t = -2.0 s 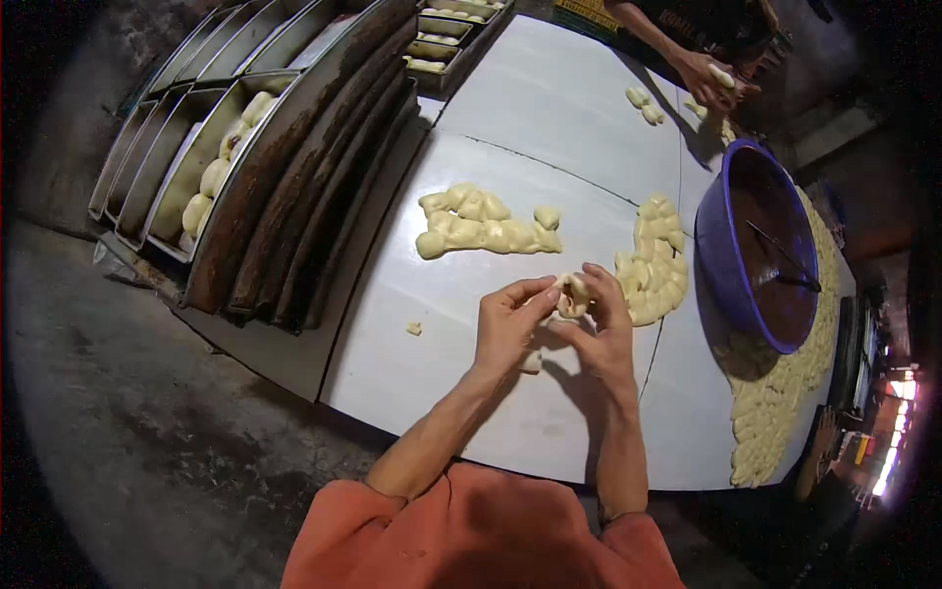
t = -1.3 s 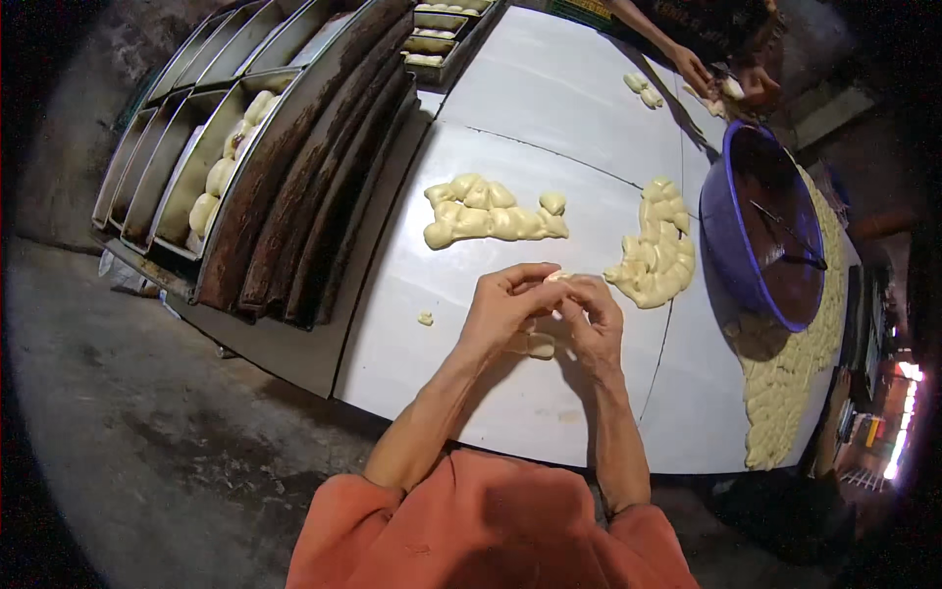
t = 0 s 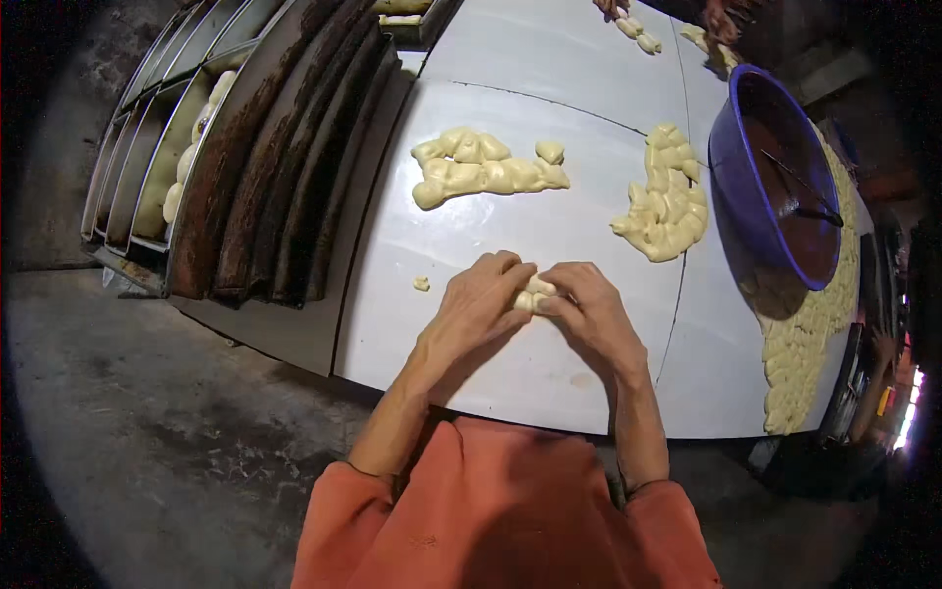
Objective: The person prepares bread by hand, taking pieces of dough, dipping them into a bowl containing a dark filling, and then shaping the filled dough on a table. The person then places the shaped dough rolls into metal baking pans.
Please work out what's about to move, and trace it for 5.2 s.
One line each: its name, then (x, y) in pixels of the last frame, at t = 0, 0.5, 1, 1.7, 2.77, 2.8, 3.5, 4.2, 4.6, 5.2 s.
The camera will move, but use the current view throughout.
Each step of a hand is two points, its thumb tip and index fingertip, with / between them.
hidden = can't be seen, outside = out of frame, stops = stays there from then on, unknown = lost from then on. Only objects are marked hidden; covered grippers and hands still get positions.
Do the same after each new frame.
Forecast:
filled dough piece: (549, 152) (549, 152) (557, 152) (613, 211) (777, 205) (772, 208) (772, 214) (632, 242) (607, 268) (611, 283)
left hand: (526, 309)/(530, 270) (526, 315)/(529, 273) (564, 213)/(556, 190) (599, 218)/(601, 215) (669, 287)/(665, 256) (665, 284)/(660, 257) (704, 268)/(696, 259) (620, 248)/(618, 241) (607, 235)/(606, 236) (613, 276)/(625, 262)
right hand: (555, 296)/(553, 270) (541, 307)/(547, 277) (554, 151)/(563, 148) (617, 217)/(615, 201) (781, 194)/(775, 196) (772, 192)/(767, 195) (786, 189)/(779, 190) (624, 253)/(633, 238) (608, 261)/(600, 254) (618, 259)/(627, 265)

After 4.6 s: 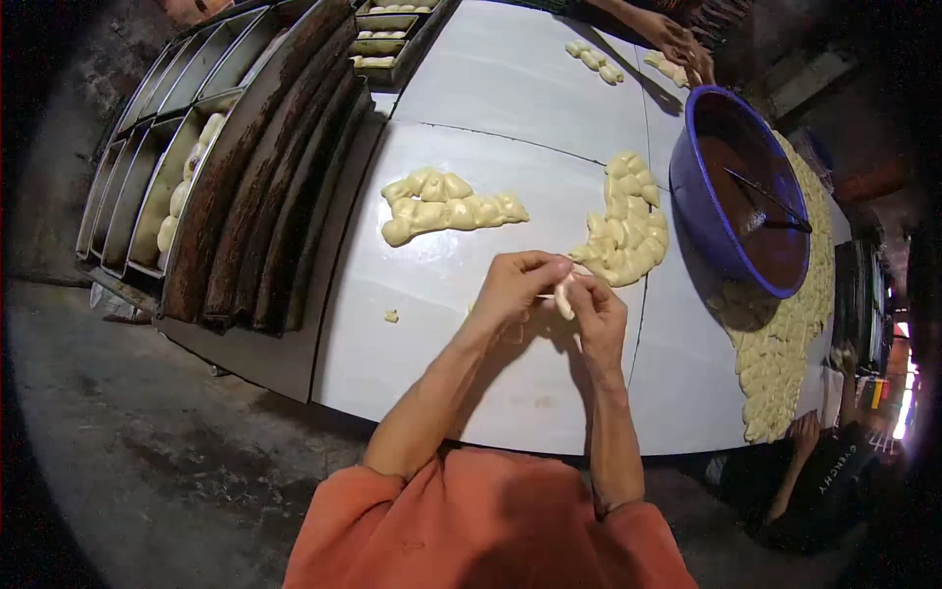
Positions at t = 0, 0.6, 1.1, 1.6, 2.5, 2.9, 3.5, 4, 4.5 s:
filled dough piece: (564, 294) (568, 309) (556, 321) (538, 334) stops
filled dough piece: hidden hidden hidden (514, 209) (526, 210) (557, 229) (583, 269) (641, 282) (717, 221)
left hand: (563, 264)/(564, 265) (569, 302)/(582, 288) (552, 302)/(557, 303) (520, 340)/(524, 306) (501, 226)/(496, 204) (501, 226)/(505, 207) (565, 277)/(567, 259) (666, 308)/(643, 243) (612, 288)/(610, 271)
right hand: (565, 288)/(559, 282) (575, 286)/(585, 291) (562, 336)/(572, 313) (535, 349)/(540, 330) (515, 210)/(523, 198) (551, 235)/(551, 230) (589, 261)/(596, 252) (674, 269)/(656, 249) (717, 215)/(718, 212)

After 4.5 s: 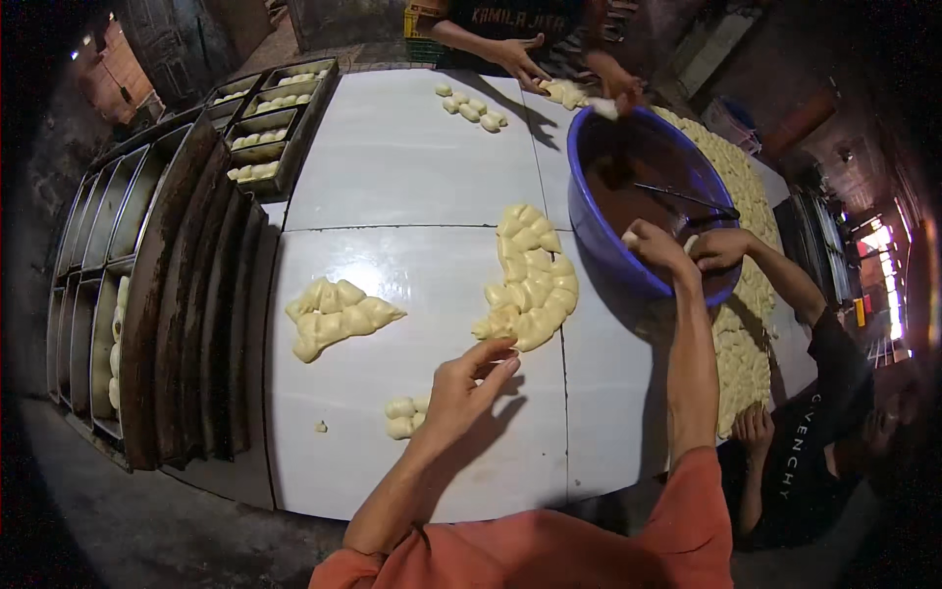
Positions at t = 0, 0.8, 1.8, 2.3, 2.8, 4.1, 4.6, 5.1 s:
filled dough piece: (631, 239) (553, 312) (441, 361) (452, 366) (444, 399) (453, 402) stops
filled dough piece: hidden hidden hidden hidden (373, 317) (392, 309) (423, 325) (482, 346)
left hand: (513, 361)/(511, 341) (532, 313)/(555, 320) (436, 340)/(445, 334) (454, 370)/(461, 358) (444, 426)/(429, 376) (391, 328)/(378, 299) (432, 341)/(418, 315) (516, 353)/(477, 287)
right hand: (628, 233)/(630, 228) (572, 280)/(560, 274) (446, 366)/(442, 342) (458, 342)/(471, 351) (460, 403)/(462, 386) (394, 317)/(397, 296) (436, 317)/(433, 302) (484, 347)/(484, 330)

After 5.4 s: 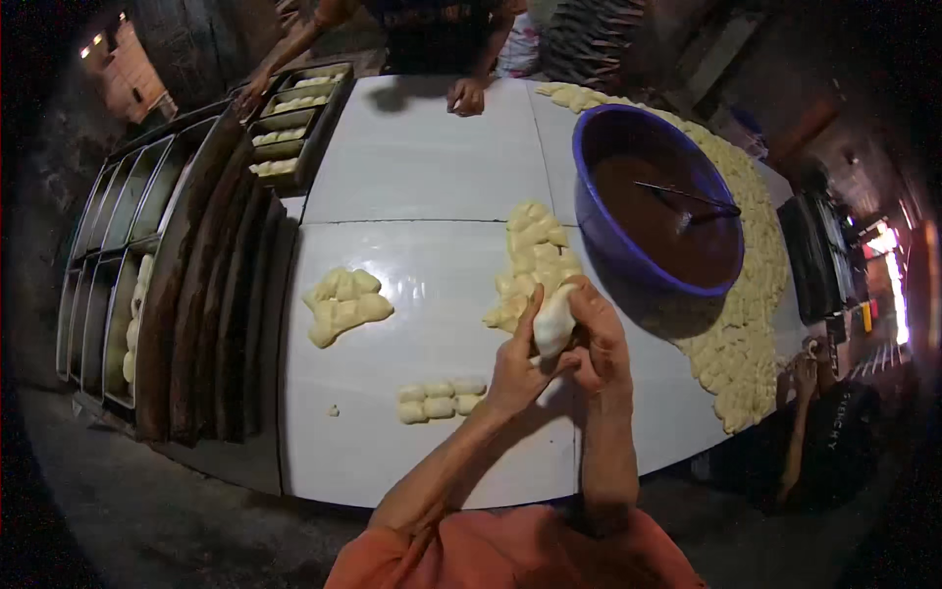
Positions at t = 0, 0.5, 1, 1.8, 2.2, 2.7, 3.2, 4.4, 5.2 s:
filled dough piece: (553, 322) (582, 302) (607, 283) (480, 344) (475, 334) (493, 362) (498, 394) stops
filled dough piece: hidden hidden hidden hidden hidden hidden (382, 304) (444, 314) (489, 338)
left hand: (576, 356)/(539, 291) (536, 353)/(533, 333) (575, 312)/(583, 305) (474, 313)/(480, 310) (476, 330)/(480, 316) (487, 355)/(493, 351) (486, 407)/(486, 378) (374, 314)/(374, 280) (473, 338)/(472, 320)
right hand: (577, 288)/(566, 287) (637, 262)/(641, 264) (621, 253)/(613, 252) (480, 331)/(480, 326) (489, 333)/(488, 322) (492, 365)/(500, 339) (511, 389)/(510, 380) (450, 317)/(451, 300) (502, 334)/(504, 322)

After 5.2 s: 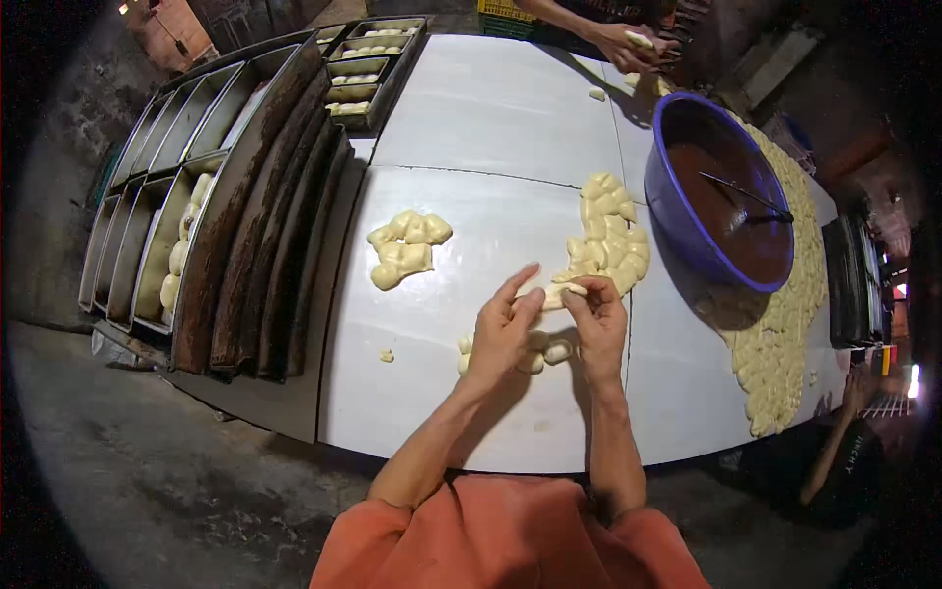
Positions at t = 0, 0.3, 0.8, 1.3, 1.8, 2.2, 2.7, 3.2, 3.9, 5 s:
filled dough piece: (556, 296) (592, 298) (704, 234) (694, 221) (655, 248) (569, 263) (541, 262) (537, 283) hidden (556, 338)
left hand: (539, 295)/(536, 278) (600, 298)/(580, 243) (615, 325)/(579, 261) (581, 310)/(572, 289) (626, 259)/(635, 256) (532, 249)/(539, 251) (540, 256)/(540, 249) (533, 269)/(537, 263) (541, 300)/(546, 293) (533, 387)/(535, 313)
right hand: (570, 294)/(571, 283) (587, 298)/(592, 284) (729, 221)/(719, 221) (687, 226)/(685, 228) (678, 217)/(665, 215) (582, 266)/(585, 236) (547, 262)/(543, 257) (543, 285)/(537, 268) (549, 287)/(551, 285) (562, 349)/(563, 327)

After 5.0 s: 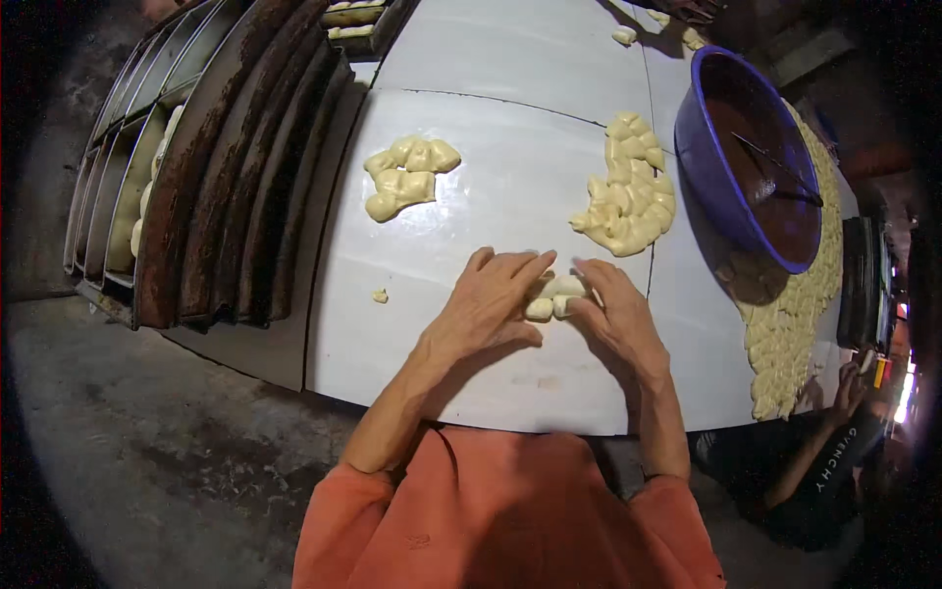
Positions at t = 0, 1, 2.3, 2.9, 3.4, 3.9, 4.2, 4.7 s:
bunch of shaped dough rolls: (542, 299) (486, 341) (108, 241) (122, 231) (121, 211) stops
plain dough piece: hidden hidden hidden hidden hidden hidden (446, 161) (466, 173)
left hand: (541, 339)/(548, 256) (482, 350)/(478, 321) (105, 229)/(105, 216) (140, 200)/(125, 148) (76, 327)/(72, 323) (189, 396)/(199, 385) (343, 344)/(344, 314) (428, 182)/(432, 149)
right hand: (575, 300)/(578, 275) (522, 337)/(517, 303) (156, 190)/(156, 183) (148, 176)/(151, 165) (138, 150)/(140, 140) (389, 28)/(398, 42) (498, 162)/(510, 166) (471, 171)/(471, 171)

